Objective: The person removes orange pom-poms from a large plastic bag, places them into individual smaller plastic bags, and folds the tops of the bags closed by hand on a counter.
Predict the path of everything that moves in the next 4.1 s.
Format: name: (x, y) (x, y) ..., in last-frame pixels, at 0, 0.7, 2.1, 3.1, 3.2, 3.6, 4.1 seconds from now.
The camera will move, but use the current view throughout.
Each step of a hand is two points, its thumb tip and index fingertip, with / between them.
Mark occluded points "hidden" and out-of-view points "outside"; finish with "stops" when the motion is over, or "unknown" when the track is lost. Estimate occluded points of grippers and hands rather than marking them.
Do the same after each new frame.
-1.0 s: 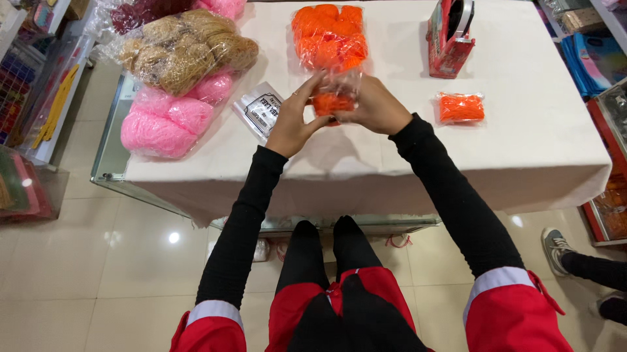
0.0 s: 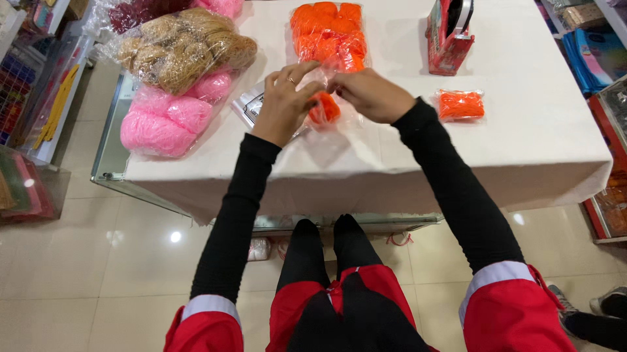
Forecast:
orange yarn pom-pom: (324, 110) (345, 105) (321, 111) (339, 115) (337, 114) (328, 122) (333, 121)
small clear plastic bag: (331, 115) (329, 94) (330, 79) (340, 77) (340, 76) (332, 88) (339, 99)
left hand: (314, 101)/(321, 89) (348, 100)/(319, 55) (337, 99)/(315, 93) (335, 114)/(332, 89) (336, 113)/(329, 95) (325, 109)/(312, 106) (326, 105)/(325, 93)
right hand: (334, 91)/(329, 93) (328, 78)/(334, 74) (344, 53)/(352, 54) (336, 91)/(337, 98) (337, 87)/(338, 92) (372, 68)/(362, 55) (342, 123)/(336, 100)

